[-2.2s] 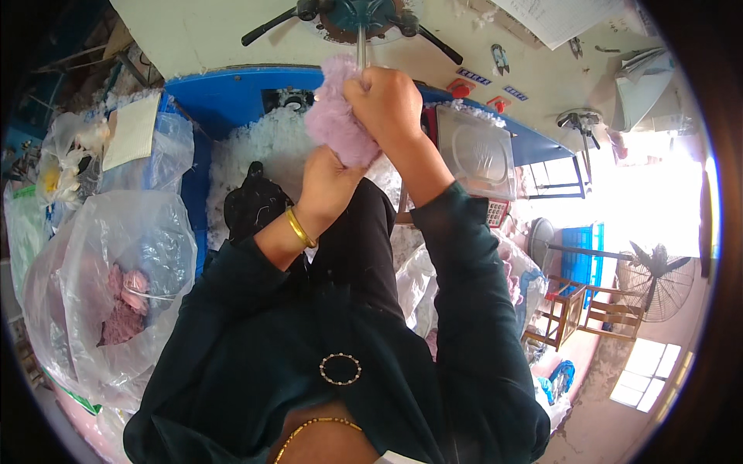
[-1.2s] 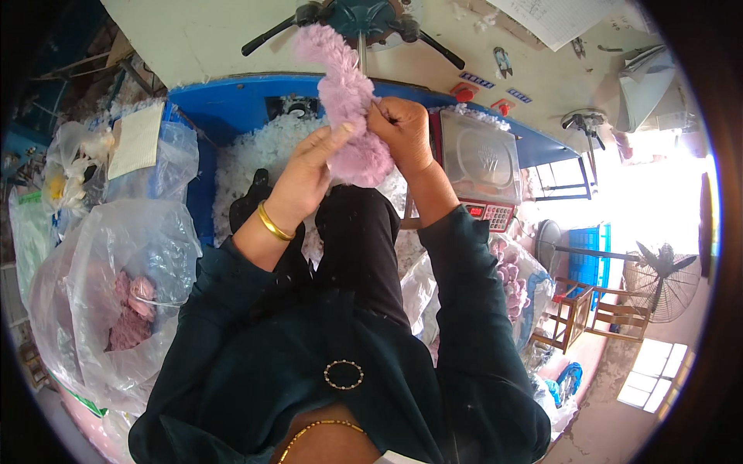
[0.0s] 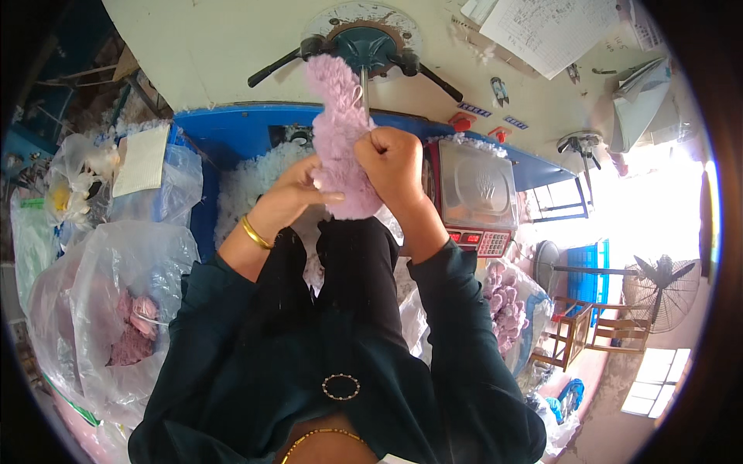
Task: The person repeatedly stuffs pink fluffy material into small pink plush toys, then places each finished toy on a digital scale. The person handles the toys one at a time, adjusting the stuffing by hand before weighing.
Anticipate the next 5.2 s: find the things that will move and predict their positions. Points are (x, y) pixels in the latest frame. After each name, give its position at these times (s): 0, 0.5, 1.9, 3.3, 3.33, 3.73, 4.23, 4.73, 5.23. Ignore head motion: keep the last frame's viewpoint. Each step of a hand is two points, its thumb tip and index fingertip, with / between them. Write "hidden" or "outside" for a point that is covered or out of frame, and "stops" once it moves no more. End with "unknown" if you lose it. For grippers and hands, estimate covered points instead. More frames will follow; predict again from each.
pink plush bunny doll: (341, 142) (391, 148) (356, 155) (479, 186) (479, 186) (481, 190) (383, 196) (352, 154) (503, 291)
left hand: (338, 178)/(347, 151) (376, 132)/(392, 136) (361, 193)/(349, 145) (102, 312)/(96, 310) (101, 310)/(95, 308) (115, 292)/(104, 283) (137, 288)/(124, 279) (139, 296)/(131, 288) (122, 316)/(110, 313)
right hand: (362, 144)/(370, 154) (408, 124)/(399, 125) (339, 195)/(365, 140) (508, 212)/(509, 219) (514, 217)/(512, 224) (501, 180)/(501, 187) (381, 238)/(402, 178) (347, 169)/(369, 128) (495, 264)/(503, 245)

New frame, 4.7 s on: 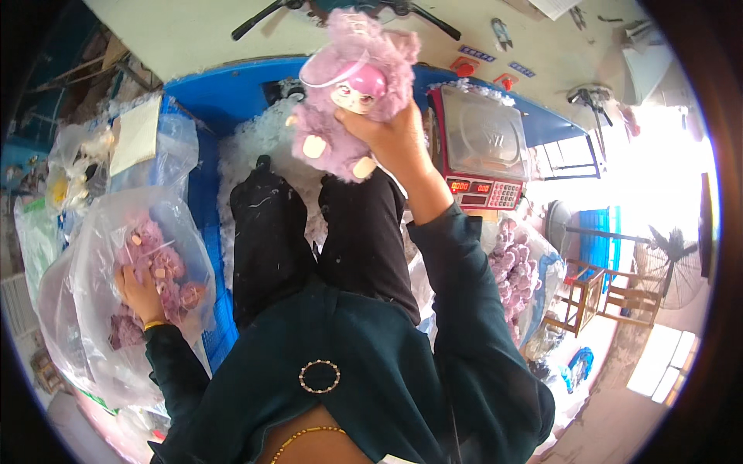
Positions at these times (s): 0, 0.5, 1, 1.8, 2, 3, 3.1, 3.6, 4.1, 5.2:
pink plush bunny doll: (352, 99) (517, 250) hidden hidden hidden hidden hidden hidden hidden hidden
pink plush bunny doll: hidden (146, 268) (137, 246) (337, 171) (342, 179) (347, 94) (341, 75) (357, 94) (368, 81) (334, 143)
left hand: (142, 268)/(134, 260) (127, 291)/(115, 289) (112, 246)/(102, 238) (319, 195)/(328, 182) (332, 203)/(344, 187) (335, 84)/(340, 78) (340, 77)/(346, 75) (336, 94)/(346, 87) (361, 120)/(345, 102) (337, 122)/(358, 117)
right hand: (344, 109)/(367, 67) (509, 220)/(516, 201) (290, 210)/(273, 180) (338, 214)/(321, 172) (350, 217)/(332, 175) (363, 99)/(376, 74) (353, 79)/(373, 69) (380, 54)/(382, 44) (377, 37)/(383, 29) (339, 171)/(365, 165)

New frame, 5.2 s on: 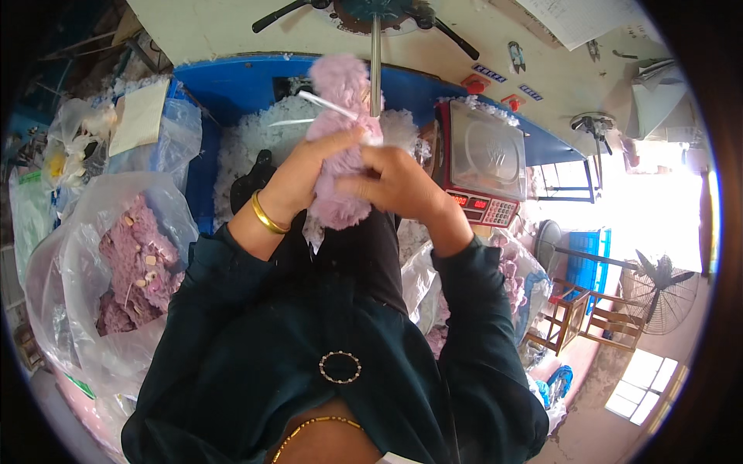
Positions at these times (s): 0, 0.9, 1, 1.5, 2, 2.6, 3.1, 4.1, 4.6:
pink plush bunny doll: (341, 148) (351, 115) (352, 85) (352, 102) (350, 90) (359, 114) (365, 54) (383, 102) (359, 90)
left hand: (346, 128)/(366, 124) (348, 117)/(346, 122) (342, 87)/(350, 100) (368, 132)/(359, 131) (366, 97)/(375, 95) (361, 131)/(364, 122) (376, 120)/(377, 97) (371, 77)/(393, 88) (391, 123)/(389, 100)
right hand: (345, 177)/(369, 173) (363, 84)/(379, 91) (361, 55)/(379, 64) (363, 71)/(379, 82) (357, 62)/(372, 72) (374, 86)/(389, 101) (378, 85)/(386, 96) (403, 90)/(407, 99) (377, 148)/(382, 82)

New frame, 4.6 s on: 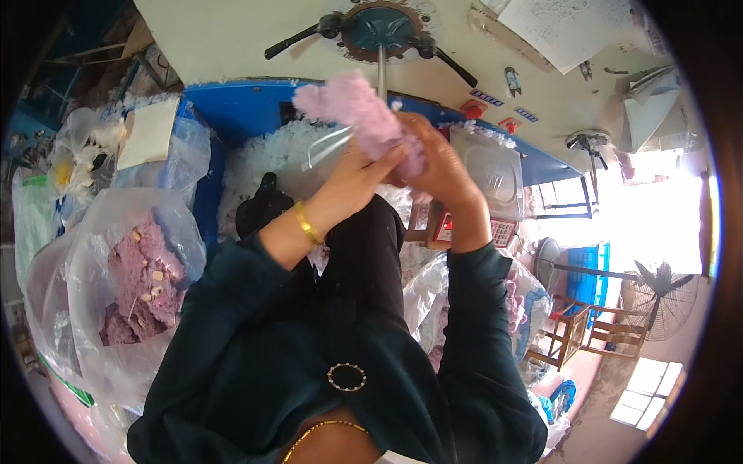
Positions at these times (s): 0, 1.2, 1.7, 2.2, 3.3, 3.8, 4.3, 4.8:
pink plush bunny doll: (366, 119) (383, 100) (384, 103) (441, 162) (450, 166) (376, 111) (405, 130) (494, 286)
left hand: (395, 151)/(394, 129) (385, 113)/(363, 81) (377, 121)/(366, 93) (290, 211)/(284, 181) (140, 259)/(130, 261) (361, 173)/(340, 122) (396, 182)/(370, 135) (171, 232)/(159, 234)
right hand: (382, 174)/(387, 112) (373, 96)/(378, 80) (371, 101)/(376, 82) (436, 173)/(443, 158) (448, 173)/(453, 158) (362, 154)/(390, 112) (383, 165)/(398, 139) (495, 254)/(505, 237)

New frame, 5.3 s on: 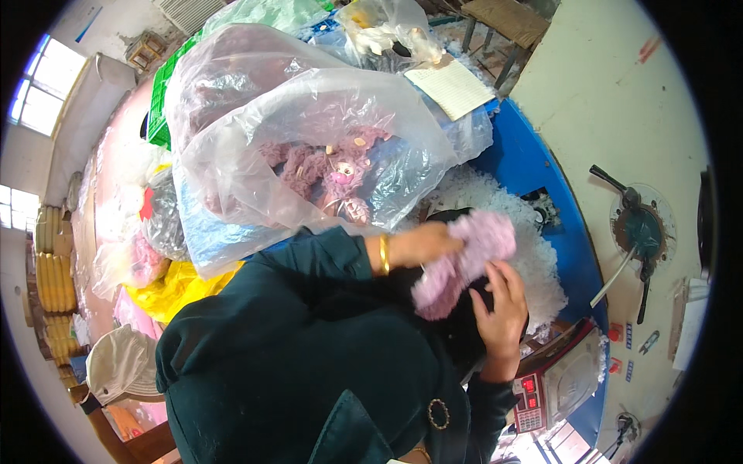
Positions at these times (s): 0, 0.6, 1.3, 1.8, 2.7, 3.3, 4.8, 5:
pink plush bunny doll: (462, 262) (534, 314) (515, 287) (542, 259) (592, 271) (596, 288) (605, 262) (591, 274)
left hand: (461, 242)/(448, 250) (520, 307)/(518, 308) (504, 253)/(511, 248) (534, 228)/(544, 224) (596, 256)/(596, 262) (570, 293)/(583, 281) (579, 305)/(582, 283) (563, 312)/(573, 286)
right hand: (482, 298)/(492, 274) (522, 334)/(529, 311) (504, 310)/(505, 292) (546, 308)/(560, 299) (611, 271)/(615, 274) (618, 273)/(620, 276) (612, 259)/(611, 270) (603, 271)/(602, 283)

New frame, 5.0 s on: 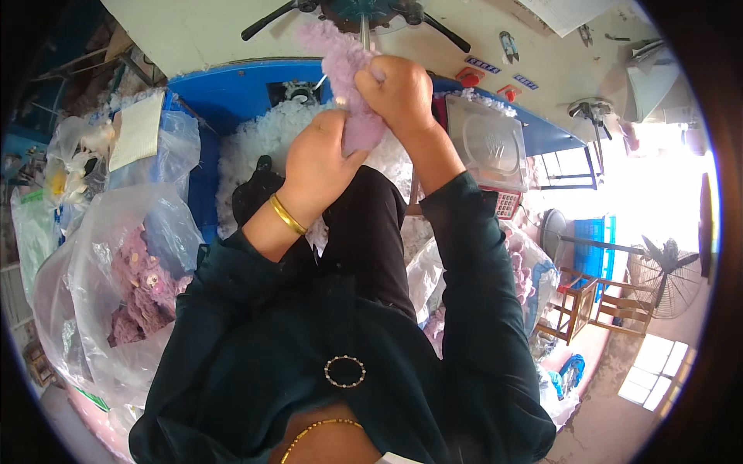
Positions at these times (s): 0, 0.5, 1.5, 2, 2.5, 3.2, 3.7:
pink plush bunny doll: (351, 93) (345, 84) (343, 111) (350, 61) (341, 91) (357, 73) (372, 94)
left hand: (371, 148)/(349, 122) (352, 87)/(361, 93) (336, 115)/(357, 107) (369, 120)/(369, 97) (337, 126)/(347, 103) (380, 103)/(386, 92) (376, 120)/(380, 103)
right hand: (360, 75)/(377, 80) (348, 48)/(366, 54) (357, 80)/(376, 89) (370, 73)/(380, 85) (361, 95)/(375, 103) (364, 94)/(382, 76) (364, 115)/(378, 95)

